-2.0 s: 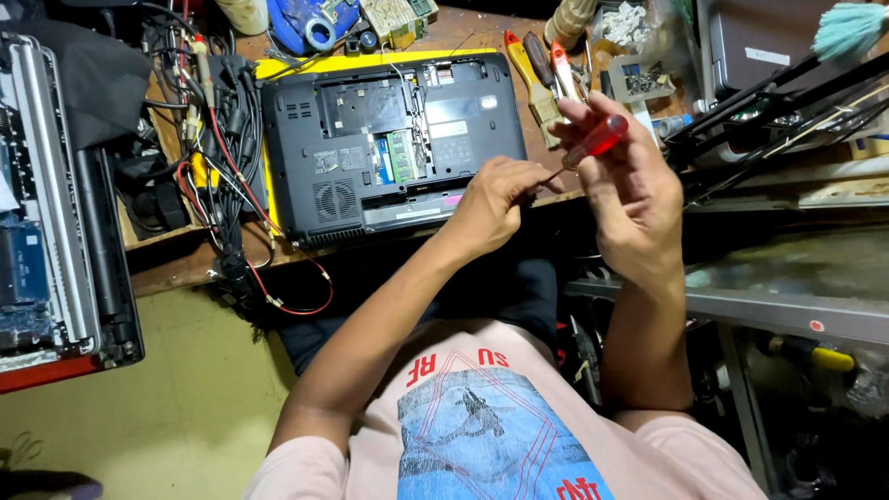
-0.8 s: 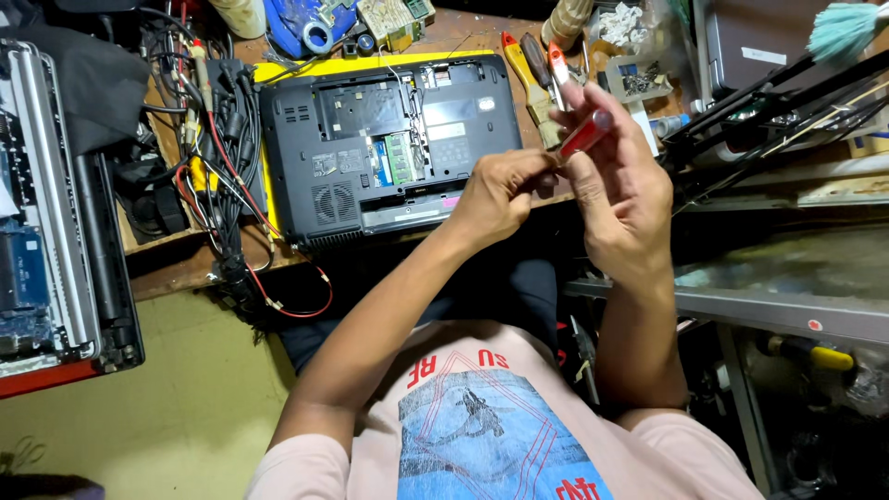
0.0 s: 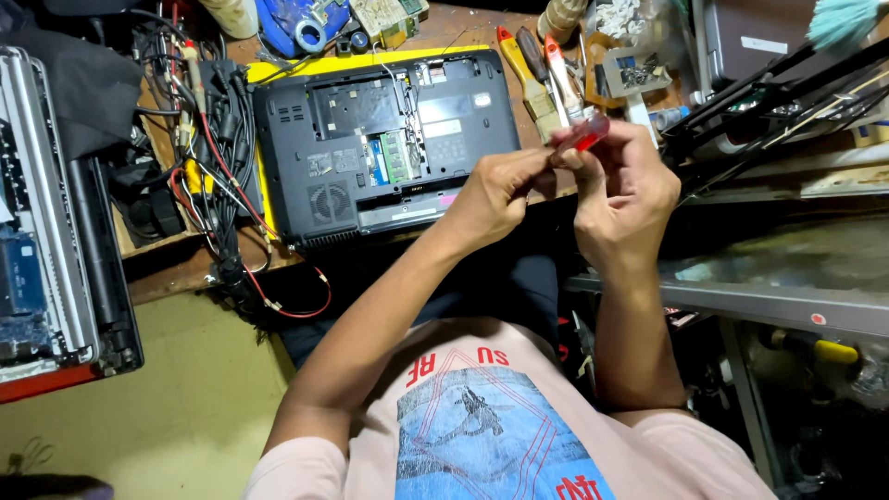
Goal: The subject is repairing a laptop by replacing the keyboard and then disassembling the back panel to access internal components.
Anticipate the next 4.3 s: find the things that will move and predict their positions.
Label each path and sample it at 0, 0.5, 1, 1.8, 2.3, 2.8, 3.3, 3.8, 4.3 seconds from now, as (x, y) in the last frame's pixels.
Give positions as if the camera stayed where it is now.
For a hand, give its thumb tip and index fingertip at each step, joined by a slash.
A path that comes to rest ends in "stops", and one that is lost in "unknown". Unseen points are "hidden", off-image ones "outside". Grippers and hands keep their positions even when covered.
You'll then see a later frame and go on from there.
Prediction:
red-handled screwdriver: (576, 142) (590, 139) (594, 137) (590, 148) (586, 148) (585, 151) (603, 146) (536, 88) (263, 74)
left hand: (530, 191)/(557, 177) (523, 197)/(535, 194) (538, 187)/(552, 185) (554, 176)/(570, 176) (549, 186)/(554, 201) (540, 181)/(542, 198) (539, 191)/(554, 202) (474, 176)/(487, 185) (299, 134)/(321, 132)
right hand: (578, 145)/(582, 129) (574, 150)/(570, 93) (571, 146)/(578, 85) (552, 127)/(609, 145) (606, 138)/(587, 122) (617, 132)/(594, 152) (630, 133)/(597, 156) (598, 88)/(520, 83) (337, 58)/(344, 40)

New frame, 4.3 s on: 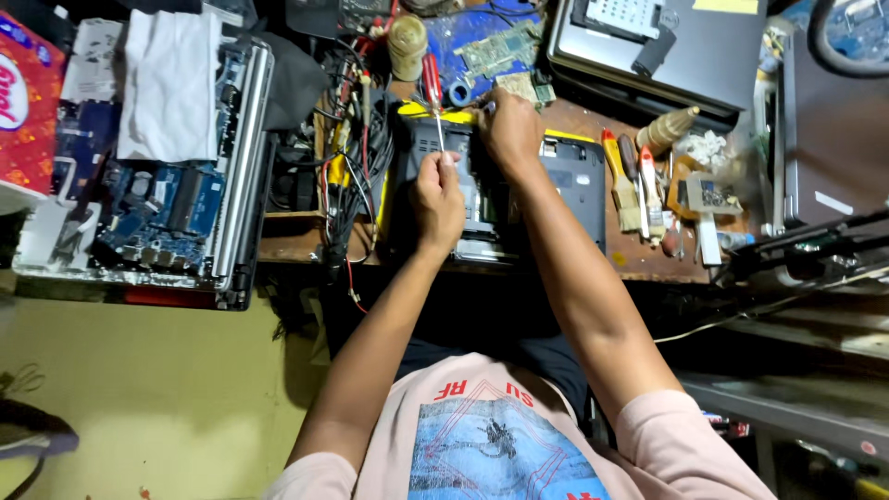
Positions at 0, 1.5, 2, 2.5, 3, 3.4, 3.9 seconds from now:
red-handled screwdriver: (436, 106) (497, 122) (505, 130) (508, 130) (510, 131) (509, 132) (480, 123)
small black hinge cap: hidden (602, 232) (629, 258) (612, 270) (610, 274) (639, 255) hidden
left hand: (444, 157)/(458, 161) (491, 180)/(494, 178) (499, 181)/(500, 182) (500, 181)/(501, 182) (502, 181)/(502, 183) (501, 180)/(501, 183) (480, 173)/(484, 177)
right hand: (477, 110)/(487, 99) (601, 240)/(597, 228) (633, 252)/(630, 245) (617, 256)/(608, 270) (617, 260)/(604, 274) (628, 255)/(633, 247) (613, 193)/(621, 183)

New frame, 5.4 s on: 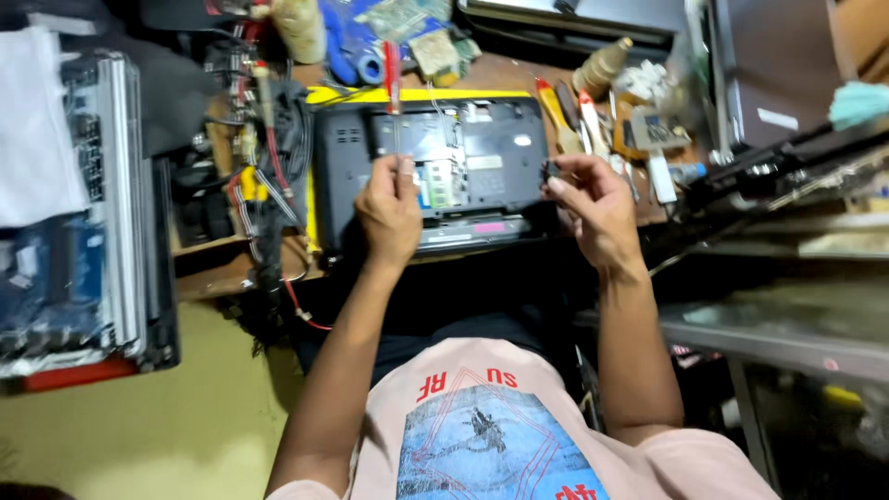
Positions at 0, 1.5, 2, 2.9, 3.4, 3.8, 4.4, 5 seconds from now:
red-handled screwdriver: (394, 104) (413, 110) (605, 225) (610, 231) (608, 230) (610, 231) (616, 232) (619, 234)
small black hinge cap: (550, 172) (561, 236) hidden hidden hidden hidden hidden hidden
left hand: (401, 162)/(405, 162) (417, 166)/(424, 164) (538, 258)/(531, 223) (518, 250)/(505, 227) (512, 250)/(503, 225) (510, 251)/(504, 232) (509, 250)/(508, 236) (509, 251)/(515, 244)
right hand: (552, 179)/(559, 158) (564, 249)/(569, 222) (557, 226)/(537, 224) (573, 226)/(552, 230) (574, 225)/(554, 228) (578, 226)/(555, 227) stops

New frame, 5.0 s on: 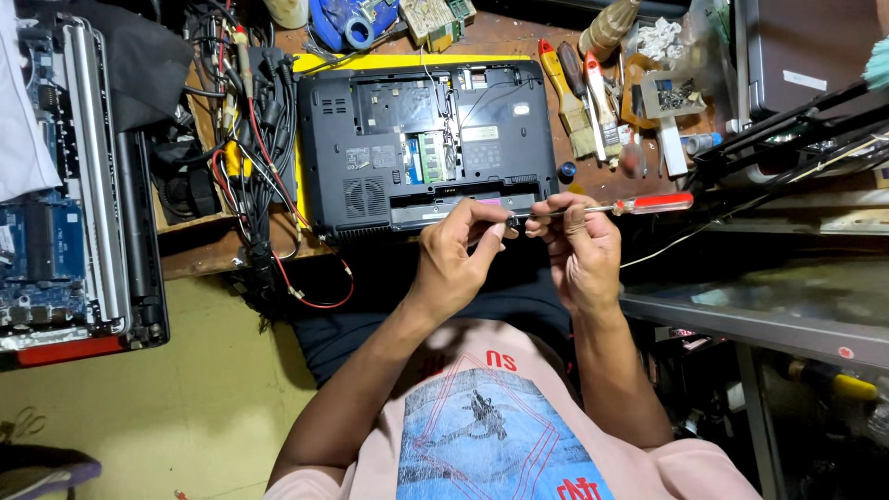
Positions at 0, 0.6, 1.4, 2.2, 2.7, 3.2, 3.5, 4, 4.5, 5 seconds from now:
red-handled screwdriver: (620, 207) (622, 206) (679, 231) (662, 187) (630, 174) (638, 178) (646, 187) (638, 174) (537, 102) (516, 117)
small black hinge cap: (567, 171) (567, 171) (567, 171) (567, 171) (567, 171) (567, 171) (567, 171) (567, 171) (568, 172) (522, 180)
left hand: (500, 224)/(506, 217) (499, 230)/(506, 231) (507, 195)/(512, 207) (561, 227)/(546, 173) (568, 220)/(552, 174) (562, 205)/(591, 207) (600, 202)/(618, 192) (578, 200)/(604, 211) (535, 160)/(563, 160) (522, 191)/(512, 149)
right hand: (577, 206)/(553, 200) (578, 205)/(554, 202) (627, 222)/(600, 215) (610, 184)/(596, 196) (567, 188)/(592, 205) (623, 184)/(627, 130) (605, 173)/(645, 175) (621, 178)/(656, 173) (579, 170)/(587, 150) (530, 185)/(537, 164)

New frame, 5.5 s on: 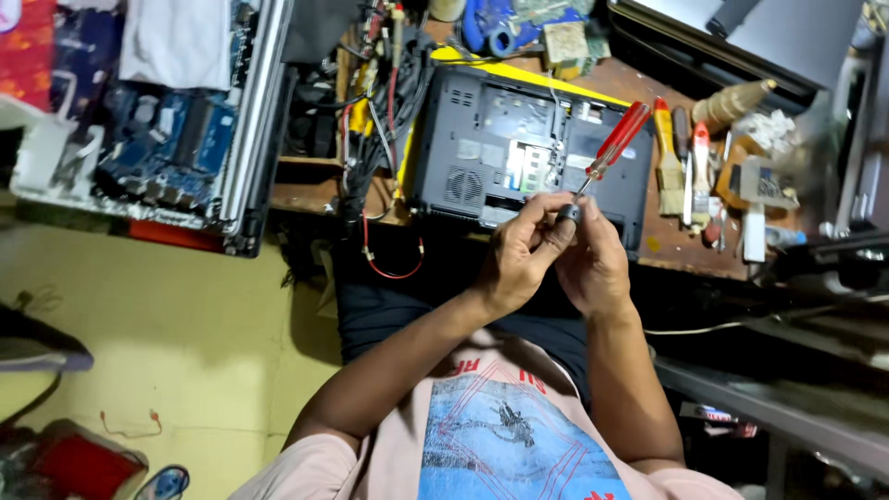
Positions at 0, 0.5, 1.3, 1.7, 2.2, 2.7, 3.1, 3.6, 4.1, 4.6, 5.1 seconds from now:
red-handled screwdriver: (601, 164) (494, 134) (466, 139) (469, 139) (471, 139) (469, 139) (471, 139) (471, 139) (470, 139) (486, 126) (593, 167)
small black hinge cap: (569, 212) (410, 203) (393, 215) (415, 232) (396, 212) (400, 211) (401, 206) (405, 207) stops
left hand: (571, 222)/(578, 204) (414, 211)/(413, 192) (395, 221)/(390, 204) (414, 233)/(410, 227) (400, 215)/(393, 201) (400, 214)/(397, 199) (405, 198)/(397, 206) (409, 202)/(399, 212) (408, 205)/(404, 211) (400, 219)/(402, 209) (465, 223)/(459, 200)
right hand: (587, 204)/(550, 195) (500, 173)/(482, 182) (466, 180)/(463, 182) (466, 179)/(462, 183) (467, 181)/(463, 184) (467, 181)/(464, 183) (468, 182)/(464, 184) (468, 181)/(464, 183) (467, 181)/(463, 183) (494, 169)/(476, 172) (542, 187)/(541, 175)

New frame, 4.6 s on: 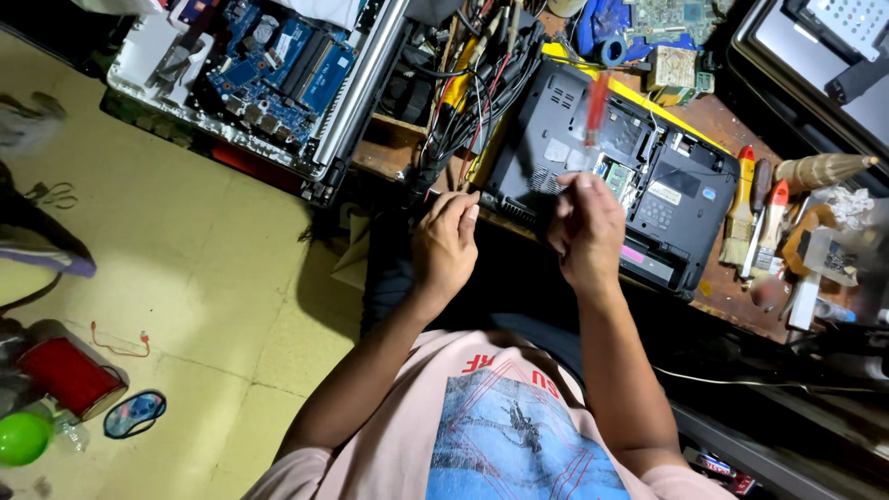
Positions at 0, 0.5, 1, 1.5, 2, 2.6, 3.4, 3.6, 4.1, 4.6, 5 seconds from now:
red-handled screwdriver: (592, 133) (694, 201) (673, 218) (670, 222) (660, 220) (651, 220) (664, 223) (676, 225) (678, 232) (688, 247) (687, 252)
left hand: (475, 206)/(478, 196) (558, 227)/(561, 202) (558, 225)/(555, 205) (562, 226)/(553, 204) (562, 230)/(556, 206) (566, 231)/(552, 212) (553, 230)/(555, 232) (558, 233)/(555, 234) (537, 220)/(542, 227) (518, 211)/(529, 212) (522, 213)/(528, 211)
right hand: (588, 178)/(565, 177) (635, 208)/(634, 195) (611, 217)/(617, 212) (610, 220)/(614, 215) (606, 221)/(608, 214) (602, 222)/(604, 216) (607, 225)/(608, 221) (610, 225)/(613, 221) (617, 224)/(619, 221) (616, 227)/(622, 228) (612, 228)/(620, 229)

